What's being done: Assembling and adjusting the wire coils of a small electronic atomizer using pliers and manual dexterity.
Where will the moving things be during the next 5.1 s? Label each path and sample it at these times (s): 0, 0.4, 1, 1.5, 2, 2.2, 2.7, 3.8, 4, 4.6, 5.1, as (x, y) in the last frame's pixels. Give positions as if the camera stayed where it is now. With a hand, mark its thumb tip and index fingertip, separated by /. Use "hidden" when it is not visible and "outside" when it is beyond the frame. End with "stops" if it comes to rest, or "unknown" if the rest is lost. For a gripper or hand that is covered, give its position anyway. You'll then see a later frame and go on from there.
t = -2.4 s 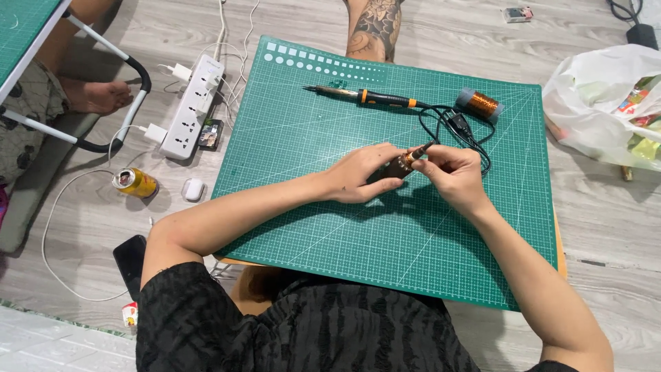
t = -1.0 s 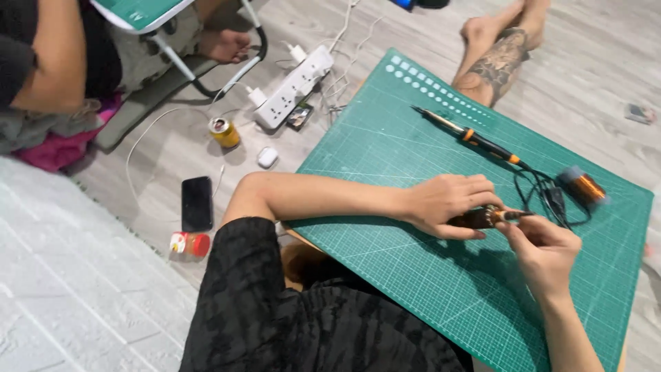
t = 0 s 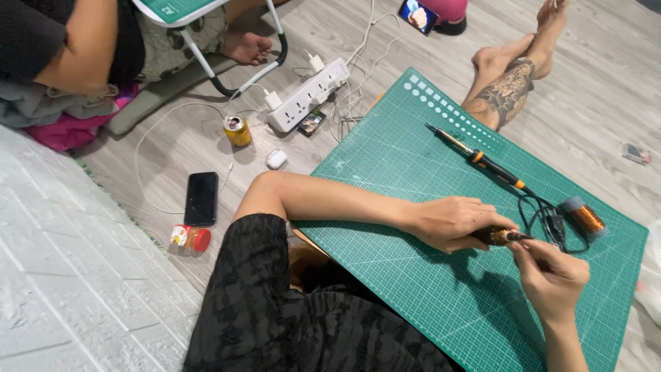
small copper-wound motor rotor: (496, 237) (494, 233) (502, 225) (509, 225) (503, 225) (505, 225) (504, 229) (497, 238) (495, 237) (491, 245) (496, 240)
left hand: (483, 250)/(513, 226) (479, 247)/(508, 218) (490, 242)/(515, 216) (492, 233)/(522, 216) (494, 243)/(521, 214) (496, 242)/(523, 215) (486, 237)/(519, 216) (491, 251)/(526, 230) (496, 255)/(522, 231) (489, 252)/(522, 239) (491, 248)/(525, 230)
right hand: (514, 246)/(521, 239) (510, 246)/(517, 238) (517, 232)/(523, 221) (526, 231)/(527, 223) (523, 230)/(525, 223) (524, 231)/(526, 224) (525, 233)/(529, 227) (511, 242)/(518, 234) (507, 242)/(514, 234) (506, 250)/(507, 240) (516, 246)/(514, 235)

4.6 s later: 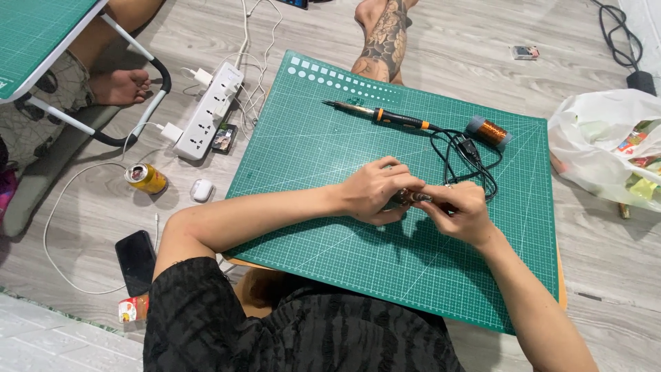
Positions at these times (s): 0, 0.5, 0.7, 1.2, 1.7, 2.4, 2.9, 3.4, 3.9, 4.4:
small copper-wound motor rotor: (405, 196) (408, 189) (407, 187) (411, 180) (416, 179) (413, 183) (415, 177) stops
left hand: (409, 202)/(426, 181) (409, 199)/(426, 172) (416, 200)/(425, 169) (414, 190)/(424, 167) (414, 193)/(425, 163) (416, 196)/(426, 169) (412, 188)/(426, 163) stops
right hand: (419, 196)/(414, 187) (426, 188)/(420, 180) (422, 187)/(422, 176) (425, 179)/(421, 168) (432, 178)/(427, 169) (426, 182)/(429, 179) (431, 176)/(428, 174) (431, 174)/(425, 165) (426, 178)/(425, 172) (428, 176)/(422, 161)

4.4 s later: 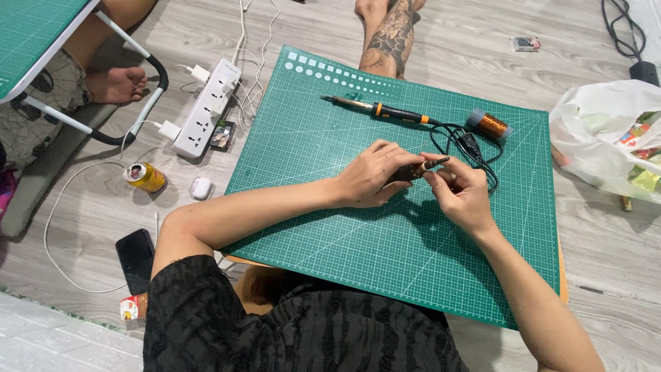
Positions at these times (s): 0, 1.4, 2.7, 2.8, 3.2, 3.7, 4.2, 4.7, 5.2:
small copper-wound motor rotor: (414, 170) (416, 168) (400, 179) stops
left hand: (413, 183)/(426, 158) (406, 175)/(424, 156) (411, 157)/(408, 183) (412, 157)/(409, 183) (408, 161)/(413, 178) (406, 162)/(413, 180) (402, 160)/(409, 174) (405, 167)/(409, 172) (410, 186)/(407, 178)
right hand: (427, 171)/(421, 156) (435, 165)/(425, 154) (423, 170)/(415, 172) (424, 170)/(415, 173) (422, 171)/(414, 173) (426, 172)/(414, 171) (421, 170)/(412, 168) (417, 175)/(404, 161) (418, 177)/(407, 169)

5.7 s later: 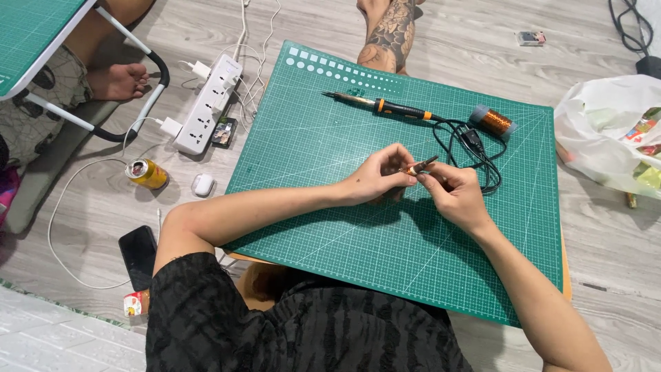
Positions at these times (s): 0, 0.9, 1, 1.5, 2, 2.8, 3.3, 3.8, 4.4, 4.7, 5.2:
left hand: (413, 178)/(411, 168) (417, 183)/(411, 163) (418, 183)/(411, 163) (418, 182)/(411, 162) (418, 182)/(411, 163) (414, 174)/(413, 162) (407, 158)/(420, 158) (417, 180)/(419, 155) (413, 171)/(421, 155) (415, 178)/(421, 155) (413, 172)/(424, 154)
right hand: (421, 173)/(412, 168) (420, 172)/(411, 167) (420, 171)/(412, 167) (421, 172)/(413, 166) (420, 171)/(412, 166) (422, 170)/(414, 167) (422, 166)/(416, 160) (425, 166)/(419, 162) (427, 163)/(421, 159) stops

